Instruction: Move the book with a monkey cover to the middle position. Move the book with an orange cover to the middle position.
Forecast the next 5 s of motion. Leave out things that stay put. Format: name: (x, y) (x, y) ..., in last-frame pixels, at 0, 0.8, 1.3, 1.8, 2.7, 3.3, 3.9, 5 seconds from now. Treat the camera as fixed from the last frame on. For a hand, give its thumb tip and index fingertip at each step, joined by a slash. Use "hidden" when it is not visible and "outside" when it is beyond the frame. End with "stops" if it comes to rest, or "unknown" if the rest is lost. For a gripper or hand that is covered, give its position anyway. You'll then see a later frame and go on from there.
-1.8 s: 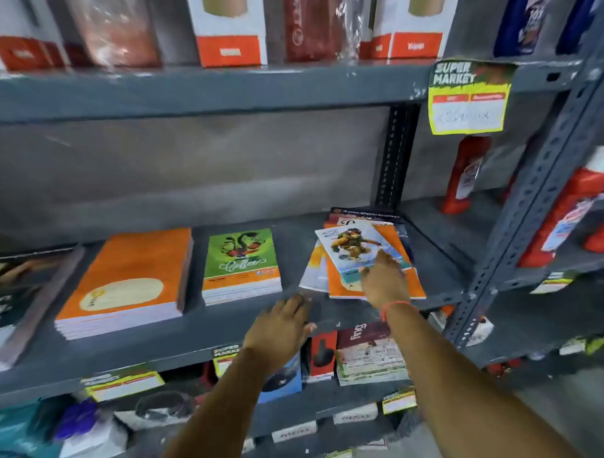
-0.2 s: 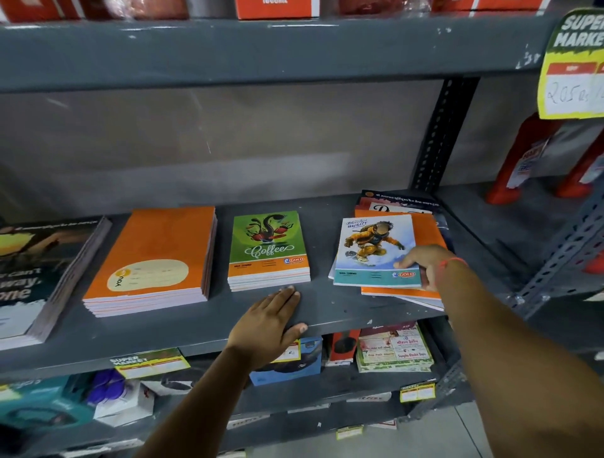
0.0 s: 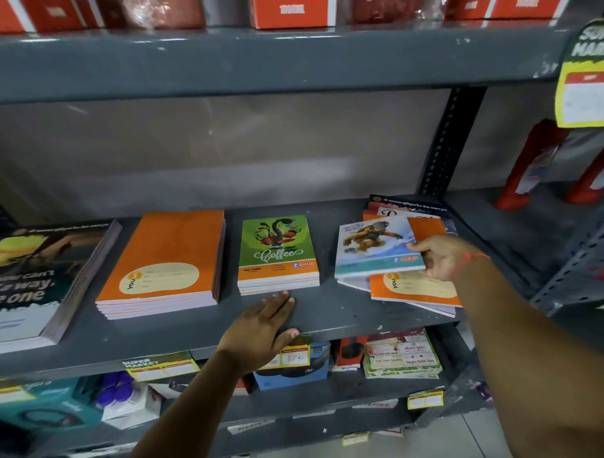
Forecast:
small notebook with monkey cover: (377, 246) (275, 239) (275, 245) stops
orange notebook: (420, 274) (420, 274) (420, 274) (413, 256) (389, 221) (170, 239) (166, 254) (168, 255)
colorful 'Present is a gift' notebook: (404, 208) (404, 208) (404, 208) (404, 208) (404, 208) (404, 208) (404, 208) (412, 240)
left hand: (297, 328)/(293, 293) (293, 329)/(288, 291) (293, 329)/(289, 292) (379, 281)/(370, 285) (345, 250)/(347, 245) (96, 271)/(93, 260) (110, 283)/(107, 287) (351, 262)/(358, 270)
right hand: (405, 252)/(405, 255) (299, 243)/(303, 240) (329, 244)/(336, 249) (437, 282)/(447, 285) (438, 247)/(445, 245) (211, 256)/(216, 256) (200, 273)/(205, 279) (428, 266)/(441, 262)

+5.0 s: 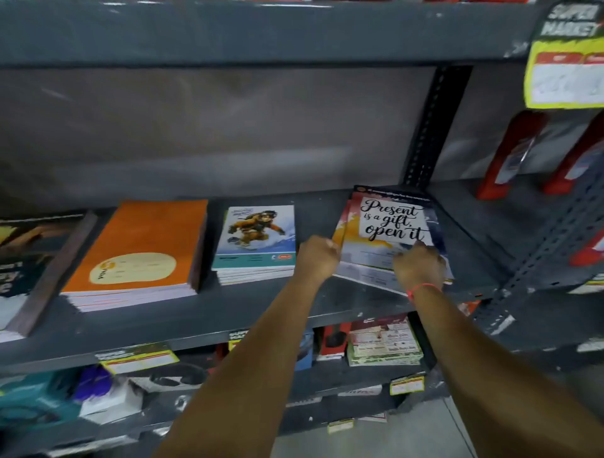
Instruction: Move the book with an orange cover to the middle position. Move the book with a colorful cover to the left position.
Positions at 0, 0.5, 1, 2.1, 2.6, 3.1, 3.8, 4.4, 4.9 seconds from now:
colorful 'Present is a gift' notebook: (392, 229) (366, 216) (341, 203) (47, 257) (62, 257) (64, 258) (44, 248) stops
colorful 'Present is a gift' notebook: (366, 275) (366, 275) (366, 275) (366, 275) (366, 275) (366, 275) (366, 275) (380, 242) (383, 243)

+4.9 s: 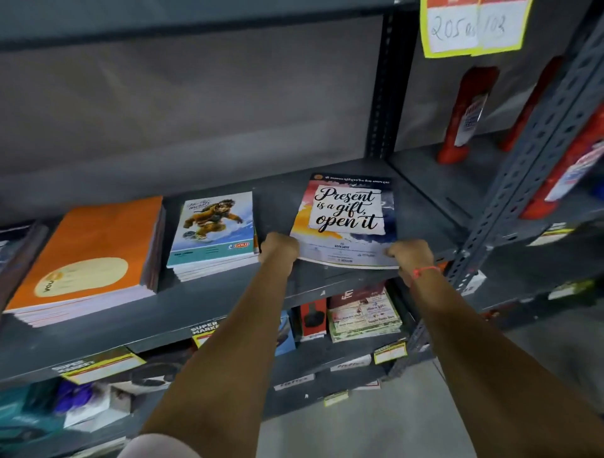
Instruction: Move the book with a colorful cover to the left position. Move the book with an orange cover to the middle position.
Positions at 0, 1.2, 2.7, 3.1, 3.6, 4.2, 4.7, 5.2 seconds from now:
colorful 'Present is a gift' notebook: (346, 219) outside outside outside outside stops
left hand: (285, 245)/(283, 246) outside outside outside outside outside outside (33, 301)/(16, 286)
right hand: (384, 252)/(393, 258) outside outside outside outside outside outside (118, 291)/(150, 254)

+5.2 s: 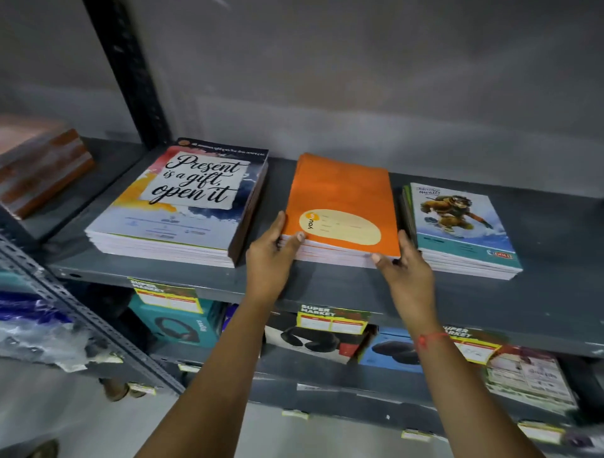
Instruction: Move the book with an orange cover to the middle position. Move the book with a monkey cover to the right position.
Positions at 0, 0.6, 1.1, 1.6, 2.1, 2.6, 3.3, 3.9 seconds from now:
small notebook with monkey cover: (462, 225) (462, 225) (462, 225) (462, 225) (462, 225) (442, 224) stops
left hand: (301, 234)/(280, 212) (293, 234)/(280, 215) (293, 233)/(282, 214) (291, 235)/(281, 213) (383, 253)/(375, 216) (421, 254)/(409, 226) (429, 256)/(421, 236) (423, 253)/(418, 236)
right hand: (371, 255)/(398, 228) (372, 252)/(395, 229) (373, 247)/(395, 227) (373, 253)/(394, 231) (471, 276)/(487, 265) (501, 273)/(517, 248) (502, 266)/(513, 245) (504, 266)/(511, 246)

